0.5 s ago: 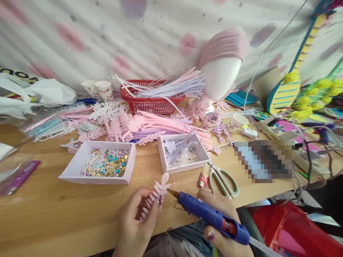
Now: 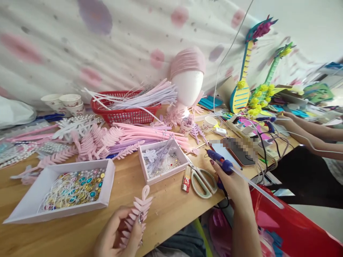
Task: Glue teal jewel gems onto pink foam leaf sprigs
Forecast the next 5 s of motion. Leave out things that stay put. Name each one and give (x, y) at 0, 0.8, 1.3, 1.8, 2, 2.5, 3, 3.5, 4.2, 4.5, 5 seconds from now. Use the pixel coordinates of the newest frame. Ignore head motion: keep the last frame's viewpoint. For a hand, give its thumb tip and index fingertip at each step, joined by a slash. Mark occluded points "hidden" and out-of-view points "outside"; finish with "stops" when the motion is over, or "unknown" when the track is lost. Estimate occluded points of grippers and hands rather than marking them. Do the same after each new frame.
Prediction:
pink leaf sprig: (140, 213) (145, 215) (150, 207) (151, 211) (148, 216) (146, 217) (147, 213) (147, 210) (146, 208) (145, 211) (144, 210)
teal gem with gold rim: hidden hidden hidden hidden hidden hidden hidden (127, 212) (132, 201) (131, 205) (131, 205)
right hand: (211, 161)/(215, 167) (146, 224)/(143, 209) (146, 209)/(143, 213) (149, 205)/(150, 212) (145, 207)/(147, 216) (143, 211)/(142, 219) (143, 209)/(141, 211) (147, 209)/(140, 209) (147, 208)/(140, 206) (148, 209)/(139, 209) (149, 209)/(138, 207)

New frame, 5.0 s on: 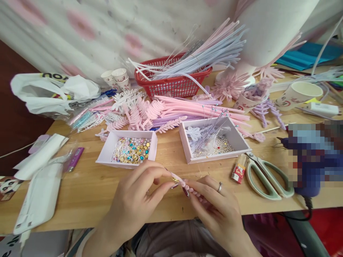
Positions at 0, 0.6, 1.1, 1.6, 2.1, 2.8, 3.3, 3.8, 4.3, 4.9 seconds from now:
pink leaf sprig: (189, 189) (185, 193) (184, 192) (192, 195) (190, 195) (191, 196) (191, 195) (194, 199) (195, 201) (197, 198)
teal gem with gold rim: (176, 181) (171, 187) (172, 185) (178, 178) (176, 183) (175, 184) (174, 184) (179, 182) (179, 185) (182, 179)
left hand: (167, 178)/(170, 180) (164, 181)/(170, 181) (163, 179)/(167, 180) (158, 177)/(165, 181) (170, 184)/(175, 181) (172, 183)/(174, 183) (173, 182)/(174, 183) (173, 181)/(174, 178) (175, 183)/(178, 184) (163, 181)/(168, 190)
right hand: (192, 188)/(182, 184) (192, 193)/(180, 187) (193, 193)/(178, 185) (188, 190)/(182, 189) (186, 195)/(181, 193) (188, 197)/(182, 195) (191, 195)/(183, 191) (190, 195)/(185, 192) (192, 200)/(187, 197) (193, 193)/(188, 196)

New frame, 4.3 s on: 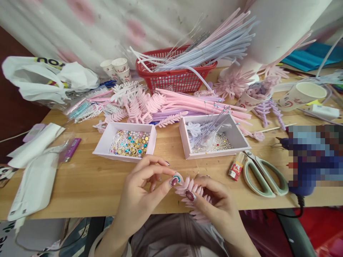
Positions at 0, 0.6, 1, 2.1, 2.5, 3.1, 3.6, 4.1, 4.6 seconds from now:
teal gem with gold rim: (177, 178) (180, 173) (178, 181) (178, 177) (178, 180) (173, 183) (174, 190) (175, 197) (187, 162)
left hand: (173, 177)/(175, 177) (161, 174)/(165, 184) (172, 180)/(177, 178) (172, 176)/(178, 170) (174, 175)/(180, 175) (171, 177)/(172, 177) (172, 184)/(168, 176) (176, 198)/(166, 184) (168, 169)/(171, 169)
right hand: (189, 193)/(184, 191) (191, 187)/(185, 190) (189, 193)/(186, 192) (188, 191)/(184, 190) (186, 194)/(184, 192) (183, 196)/(177, 193) (196, 197)/(183, 190) (201, 193)/(186, 195) (188, 180)/(188, 179)

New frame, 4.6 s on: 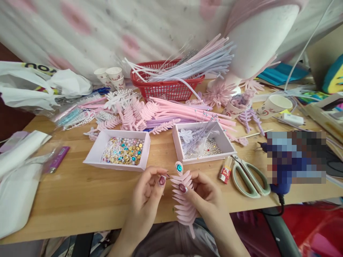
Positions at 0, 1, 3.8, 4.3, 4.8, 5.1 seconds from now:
blue hot glue gun: (283, 160) (283, 160) (283, 160) (282, 162) (289, 210) (222, 210)
pink leaf sprig: (184, 198) (167, 179) (169, 176) stops
pink leaf sprig: (149, 111) (149, 111) (167, 151) (169, 183) (168, 183) (165, 185)
teal gem with gold rim: (180, 168) (165, 154) hidden (165, 157) stops
left hand: (162, 176)/(164, 175) (160, 174)/(164, 174) (163, 154)/(151, 140) (173, 187)/(164, 170) (173, 189)/(164, 180) (171, 190)/(165, 180)
right hand: (181, 185)/(181, 185) (177, 179)/(174, 173) unknown

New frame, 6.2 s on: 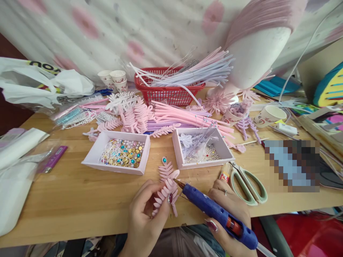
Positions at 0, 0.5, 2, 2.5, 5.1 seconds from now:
blue hot glue gun: (217, 213) (219, 213) (221, 211) (219, 212) (296, 175)
pink leaf sprig: (165, 191) (166, 192) (166, 192) (164, 191) (180, 194)
right hand: (206, 219)/(212, 215) (209, 220)/(210, 216) (212, 222)/(214, 215) (211, 225)/(213, 217) (183, 215)/(178, 198)

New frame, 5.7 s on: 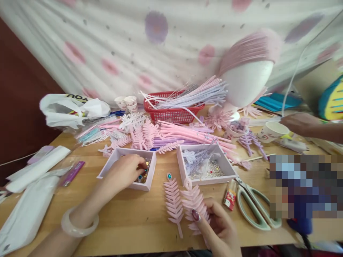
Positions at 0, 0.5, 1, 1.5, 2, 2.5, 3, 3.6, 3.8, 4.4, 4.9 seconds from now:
pink leaf sprig: (193, 205) (190, 208) (193, 205) (191, 203) (191, 206) (188, 208) (187, 208) (188, 212) (188, 212) (188, 210) (187, 213)
teal gem with gold rim: hidden hidden (147, 176) (174, 194) (182, 196) (178, 193) (176, 193) (176, 195) (176, 196) (177, 194) (176, 203)
left hand: (140, 169)/(146, 173) (143, 169)/(144, 174) (146, 177)/(145, 173) (163, 197)/(169, 201) (170, 193)/(179, 200) (168, 190)/(170, 193) (166, 191)/(169, 193) (167, 192)/(172, 194) (166, 193)/(171, 196) (164, 194)/(172, 196) (162, 202)/(172, 205)
right hand: (196, 210)/(194, 215) (194, 212)/(192, 218) (197, 208)/(191, 206) (193, 209)/(189, 208) (191, 211)/(186, 206) (189, 214)/(184, 212) (190, 214)/(183, 211) (188, 214)/(182, 211) (187, 216)/(182, 213) (190, 215)/(184, 210) (189, 215)/(185, 214)

